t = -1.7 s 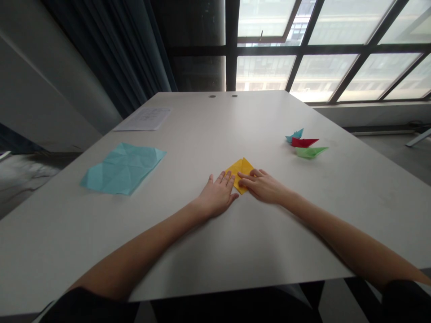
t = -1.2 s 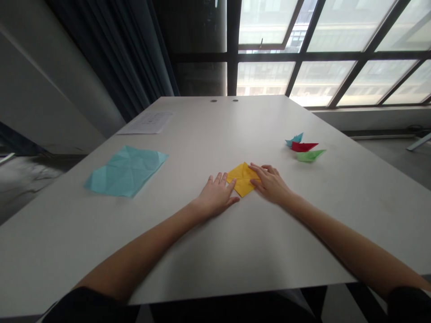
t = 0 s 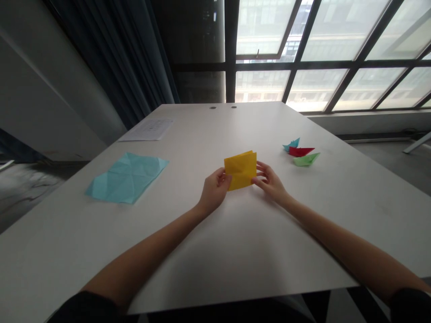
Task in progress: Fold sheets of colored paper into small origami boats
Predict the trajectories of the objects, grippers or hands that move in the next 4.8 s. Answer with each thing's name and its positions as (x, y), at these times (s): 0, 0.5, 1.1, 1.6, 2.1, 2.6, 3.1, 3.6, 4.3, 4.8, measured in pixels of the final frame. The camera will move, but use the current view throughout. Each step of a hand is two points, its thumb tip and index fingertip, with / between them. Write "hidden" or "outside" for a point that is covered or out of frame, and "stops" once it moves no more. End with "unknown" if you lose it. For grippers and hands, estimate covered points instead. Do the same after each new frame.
yellow origami paper: (240, 170) (241, 187) (241, 191) (242, 189) (242, 191) (242, 192) (240, 192) stops
left hand: (232, 177)/(235, 172) (228, 185)/(229, 177) (227, 186)/(230, 186) (227, 185)/(232, 187) (230, 191)/(234, 191) (229, 193)/(230, 193) (228, 192)/(226, 194) (230, 195)/(235, 193) stops
right hand: (253, 179)/(256, 164) (255, 185)/(251, 178) (253, 188)/(252, 187) (260, 186)/(254, 187) (261, 187)/(253, 188) (261, 189)/(253, 192) (260, 189)/(251, 192) (260, 188)/(253, 190) (260, 191)/(255, 192) (245, 199)/(240, 196)

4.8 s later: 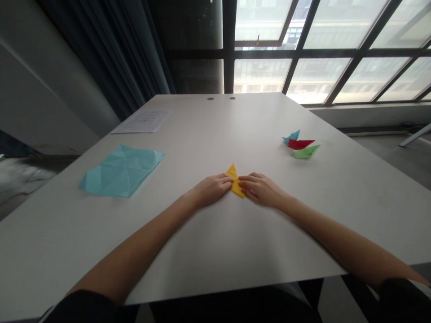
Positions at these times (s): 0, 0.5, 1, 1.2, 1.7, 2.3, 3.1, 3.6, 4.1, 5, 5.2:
yellow origami paper: (236, 183) (238, 183) (238, 183) (250, 184) (250, 182) (251, 187) (252, 189) stops
left hand: (229, 189)/(232, 189) (228, 193)/(231, 193) (226, 194)/(232, 190) (235, 195)/(244, 187) (243, 203)/(246, 186) (244, 203)/(245, 186) (243, 203)/(243, 183) (243, 203)/(248, 189) (244, 203)/(252, 193) (244, 204)/(248, 187) (244, 204)/(248, 187)
right hand: (244, 191)/(238, 188) (254, 186)/(251, 184) (258, 176)/(259, 178) (255, 175)/(253, 170) (252, 179)/(250, 166) (254, 181)/(249, 181) (259, 188)/(249, 187) (260, 190)/(253, 192) (255, 191)/(254, 191) (253, 190)/(252, 179) (257, 200)/(251, 181)

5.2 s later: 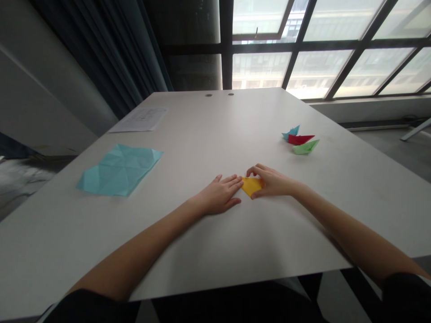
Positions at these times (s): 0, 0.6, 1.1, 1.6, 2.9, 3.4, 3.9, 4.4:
yellow origami paper: (251, 186) (247, 184) (239, 184) (236, 177) (237, 178) (242, 185) (241, 178) (241, 179)
left hand: (240, 201)/(245, 184) (238, 190)/(238, 185) (234, 186)/(235, 177) (236, 172)/(233, 170) (236, 182)/(238, 170) (232, 187)/(240, 168) (240, 185)/(231, 158) (239, 185)/(226, 157)
right hand: (253, 197)/(247, 177) (251, 184)/(248, 176) (245, 181)/(241, 177) (242, 178)/(236, 172) (243, 183)/(235, 169) (248, 180)/(242, 175) (246, 178)/(243, 172) (248, 180)/(240, 169)

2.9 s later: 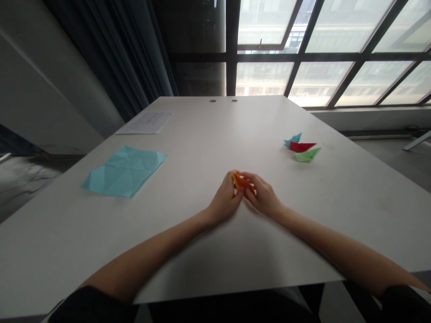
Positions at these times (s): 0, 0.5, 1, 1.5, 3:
left hand: (241, 187)/(243, 176) (237, 192)/(245, 174) (244, 191)/(237, 164) (243, 191)/(232, 163) (235, 187)/(240, 174)
right hand: (247, 188)/(240, 175) (252, 186)/(247, 181) (251, 184)/(248, 178) (252, 186)/(245, 175) (248, 182)/(247, 175)

